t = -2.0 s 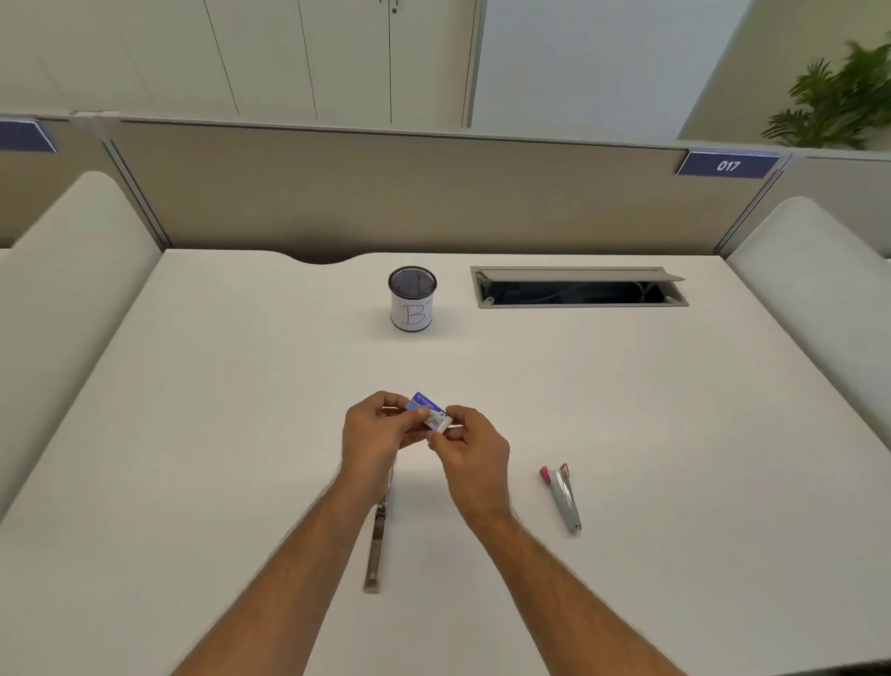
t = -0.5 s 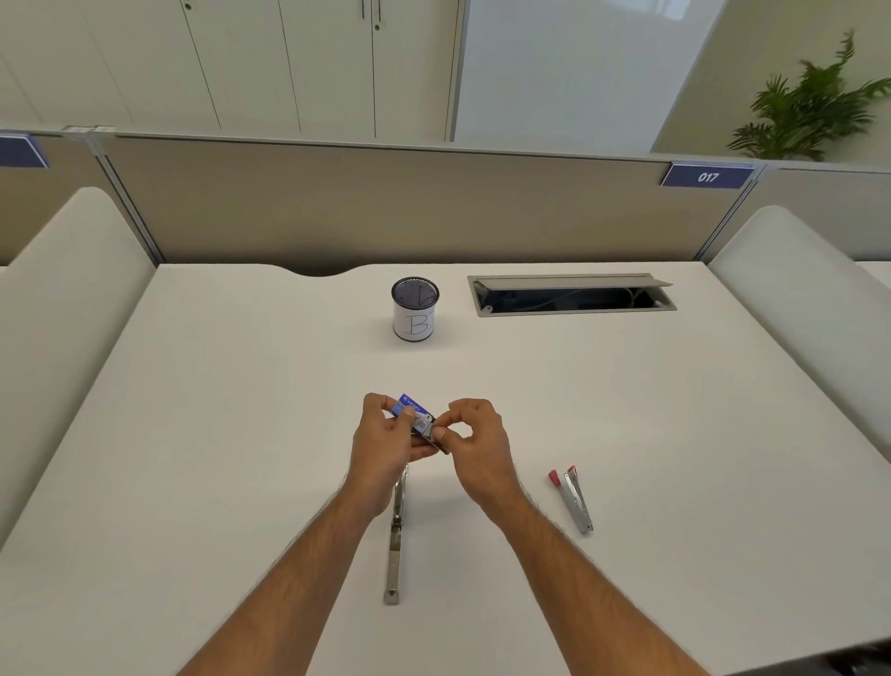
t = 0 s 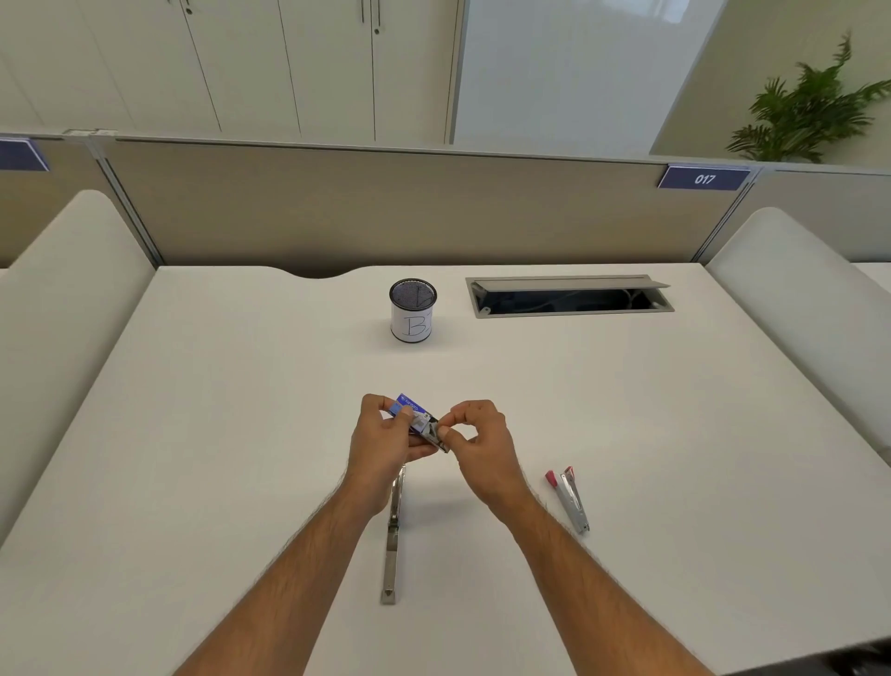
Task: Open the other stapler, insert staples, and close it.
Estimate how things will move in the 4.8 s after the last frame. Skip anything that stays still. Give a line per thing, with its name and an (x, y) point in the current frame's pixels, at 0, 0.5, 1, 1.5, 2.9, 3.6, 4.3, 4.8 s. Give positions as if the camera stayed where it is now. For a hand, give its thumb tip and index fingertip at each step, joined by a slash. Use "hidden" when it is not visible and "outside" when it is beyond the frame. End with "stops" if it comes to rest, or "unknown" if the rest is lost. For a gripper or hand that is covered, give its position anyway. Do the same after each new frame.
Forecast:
small blue staple box: (416, 418) (415, 417) (421, 423) (426, 418) (480, 426) (597, 400) (619, 381) (620, 383)
left hand: (406, 407)/(401, 409) (407, 409)/(404, 408) (407, 410)/(403, 411) (413, 407)/(406, 397) (479, 427)/(471, 423) (568, 393)/(559, 390) (557, 388)/(559, 388) (547, 405)/(550, 398)
right hand: (443, 426)/(438, 422) (437, 438)/(431, 432) (471, 413)/(465, 412) (462, 435)/(455, 440) (482, 446)/(490, 435) (606, 409)/(610, 415) (624, 389)/(636, 389) (581, 390)/(569, 389)

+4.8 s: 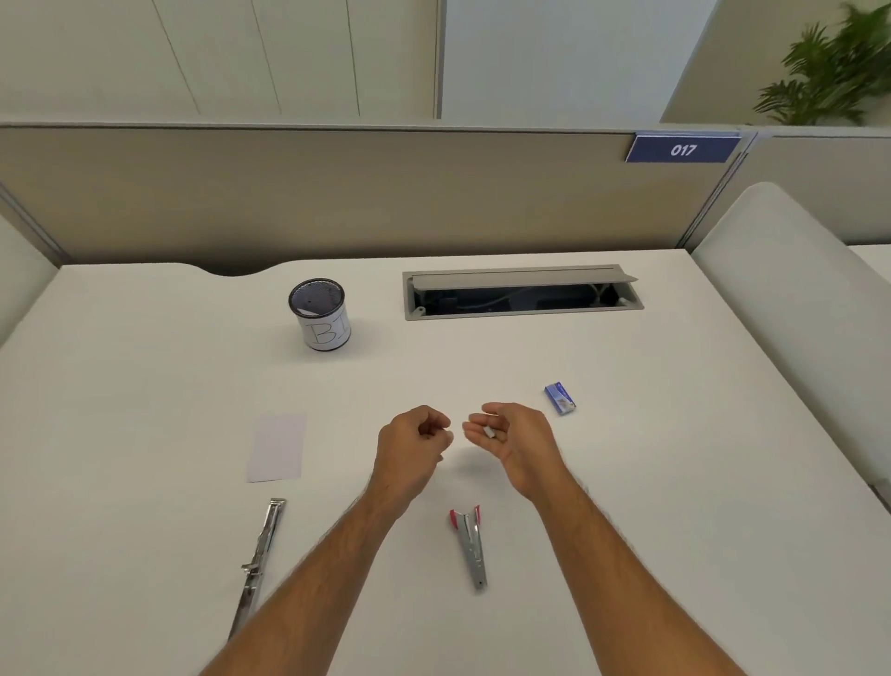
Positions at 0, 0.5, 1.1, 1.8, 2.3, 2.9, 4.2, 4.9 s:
silver metal stapler: (256, 567) (256, 567) (256, 567) (256, 567) (253, 586) stops
strip of staples: (490, 432) (404, 465) (282, 510) (265, 548) hidden hidden hidden hidden
left hand: (442, 437)/(447, 428) (332, 477)/(327, 482) (259, 512)/(259, 498) (221, 563)/(224, 547) (262, 583)/(232, 585) (258, 582)/(228, 588) (262, 585)/(231, 585) (240, 584)/(226, 588)
right hand: (493, 416)/(480, 413) (338, 462)/(325, 469) (270, 520)/(264, 501) (262, 554)/(264, 542) (264, 550)/(260, 542) (262, 563)/(250, 566) (257, 542)/(256, 553) (259, 575)/(264, 560)

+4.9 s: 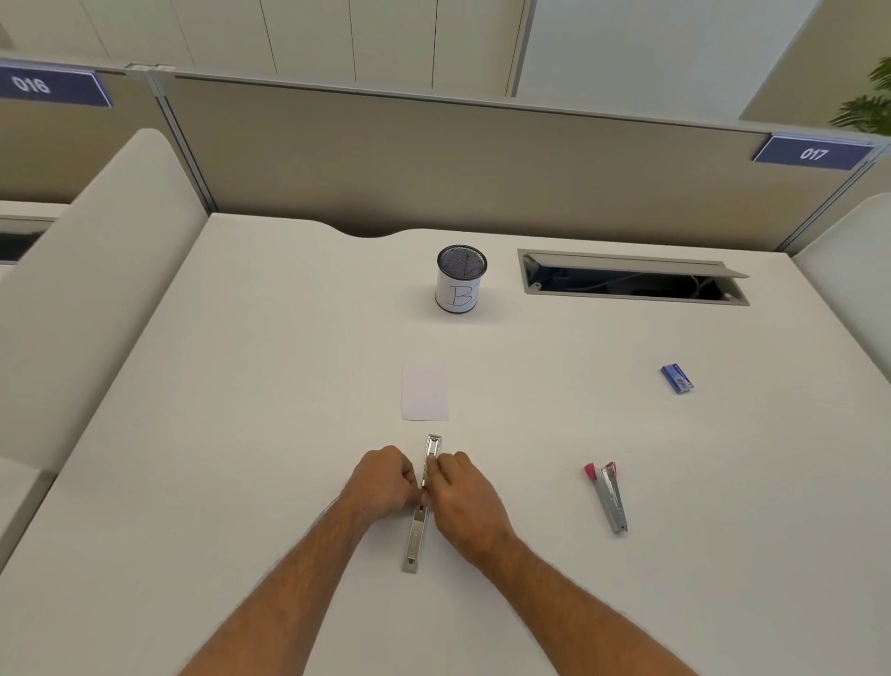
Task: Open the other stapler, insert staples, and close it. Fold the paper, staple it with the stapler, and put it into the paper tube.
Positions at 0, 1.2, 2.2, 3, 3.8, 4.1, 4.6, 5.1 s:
silver metal stapler: (422, 503) (431, 482) (461, 440) (455, 448) (449, 447) (458, 442) (469, 447) (453, 460)
left hand: (416, 500)/(411, 501) (435, 488)/(417, 485) (433, 426)/(448, 400) (435, 459)/(443, 432) (433, 459)/(439, 439) (434, 457)/(441, 421) (399, 439)/(425, 406) (422, 394)/(411, 370)
right hand: (435, 494)/(433, 483) (437, 452)/(440, 461) (470, 432)/(454, 425) (467, 440)/(451, 435) (468, 443)/(453, 444) (454, 453)/(450, 437) (459, 464)/(458, 450) (450, 471)/(454, 463)

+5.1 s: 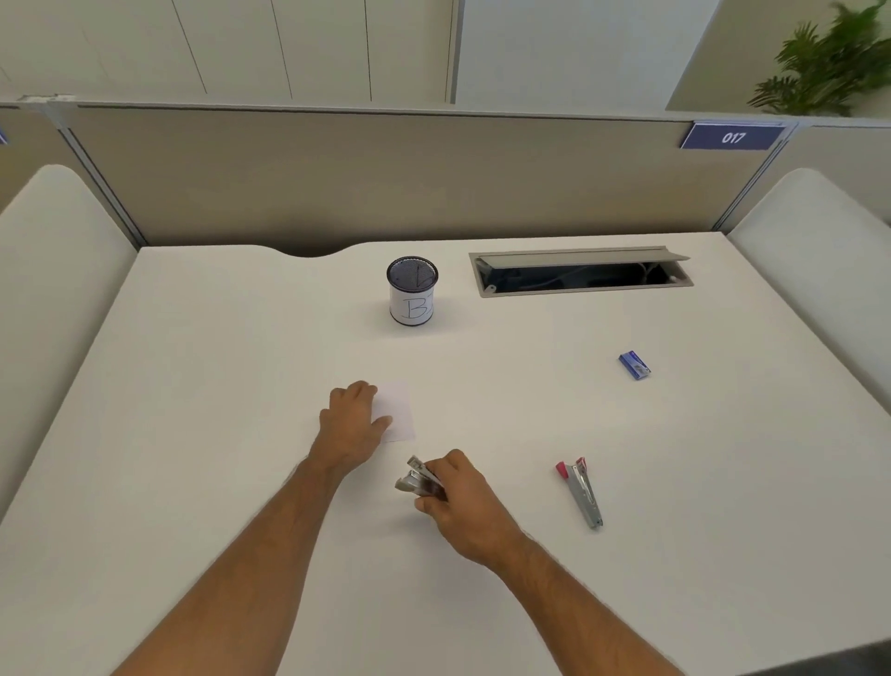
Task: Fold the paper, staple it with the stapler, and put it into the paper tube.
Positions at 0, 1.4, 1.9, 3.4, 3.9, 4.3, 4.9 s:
silver metal stapler: (422, 481) (405, 517) stops
small white paper: (393, 414) (396, 415) (424, 409) (459, 421) (463, 419) (457, 416) (450, 420)
left hand: (385, 415)/(373, 391) (384, 420)/(380, 396) (412, 398)/(415, 406) (434, 403)/(452, 387) (442, 406)/(445, 382) (458, 439)/(453, 412) (430, 435)/(443, 428)
right hand: (420, 493)/(423, 483) (388, 466)/(429, 437) (448, 426)/(448, 394) (476, 401)/(473, 411) (466, 429)/(470, 418) (465, 428)/(473, 415) (489, 419)/(477, 404)

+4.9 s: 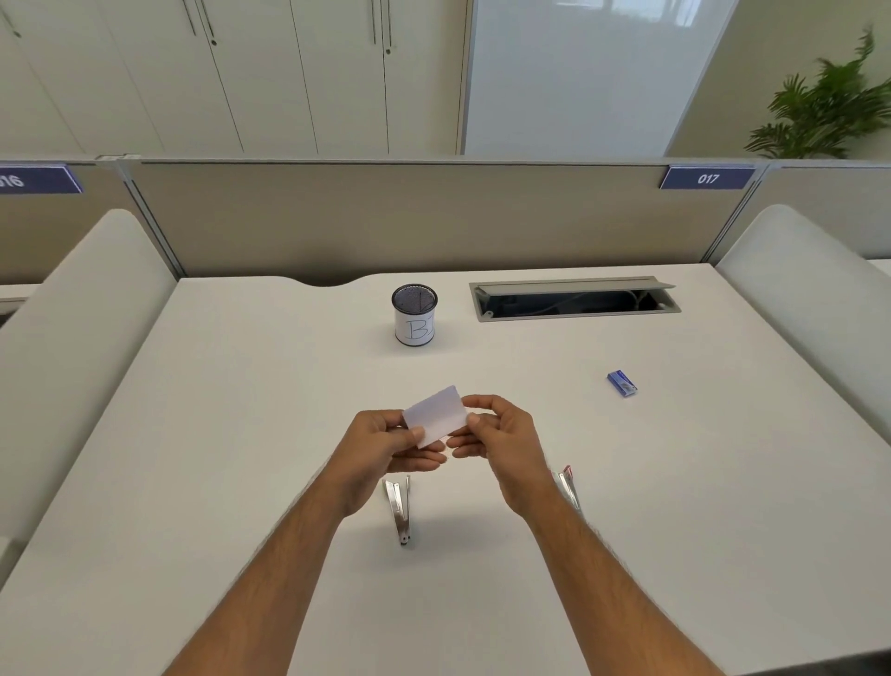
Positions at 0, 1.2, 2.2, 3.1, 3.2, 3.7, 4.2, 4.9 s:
silver metal stapler: (400, 510) (413, 467) (410, 429) (417, 430) (417, 430) (407, 427) (417, 466) (400, 510)
small white paper: (436, 414) (354, 424) (399, 422) (405, 418) (405, 417) (393, 418) (373, 409) (372, 409)
left hand: (421, 432)/(433, 427) (345, 420)/(346, 423) (389, 417)/(391, 415) (408, 408)/(408, 425) (407, 407)/(408, 425) (382, 416)/(387, 419) (362, 411)/(364, 412) (360, 410)/(362, 412)
right hand: (474, 419)/(463, 405) (404, 470)/(411, 472) (405, 428)/(401, 436) (411, 422)/(412, 434) (411, 421)/(415, 434) (403, 424)/(399, 432) (411, 462)/(422, 456) (391, 504)/(407, 488)

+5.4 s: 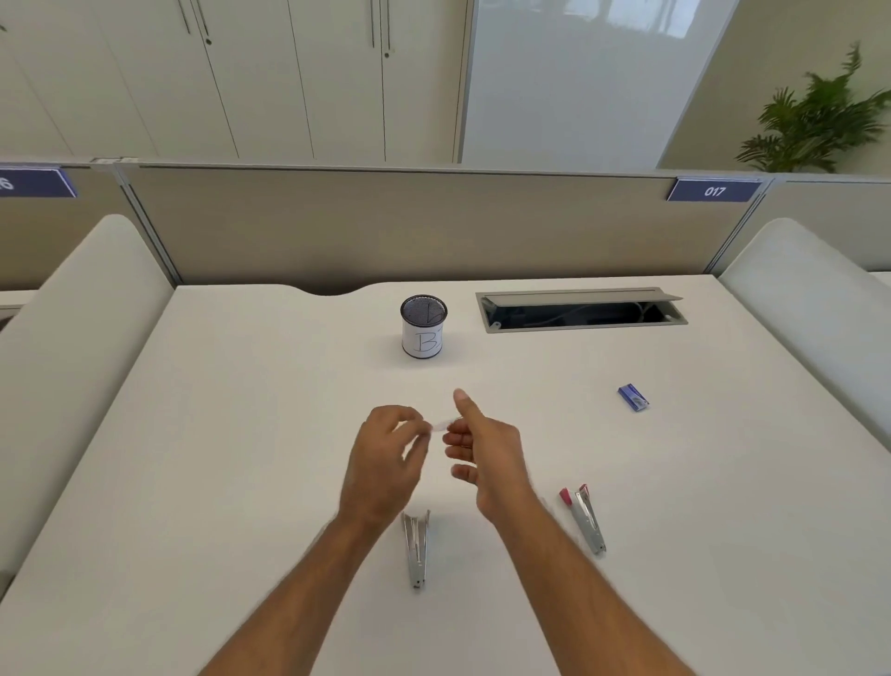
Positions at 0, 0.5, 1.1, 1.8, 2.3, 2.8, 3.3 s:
small white paper: (440, 425) (481, 408) (504, 384) (486, 352) (461, 297) (420, 301) (419, 315)
left hand: (420, 434)/(427, 431) (465, 404)/(470, 382) (488, 394)/(485, 370) (457, 355)/(469, 342) (414, 312)/(424, 312) (406, 342)/(415, 343) (411, 344)/(419, 345)
right hand: (455, 394)/(444, 430) (492, 404)/(488, 406) (504, 384)/(504, 376) (521, 355)/(500, 346) (487, 311)/(473, 300) (434, 318)/(430, 305) (440, 320)/(434, 319)

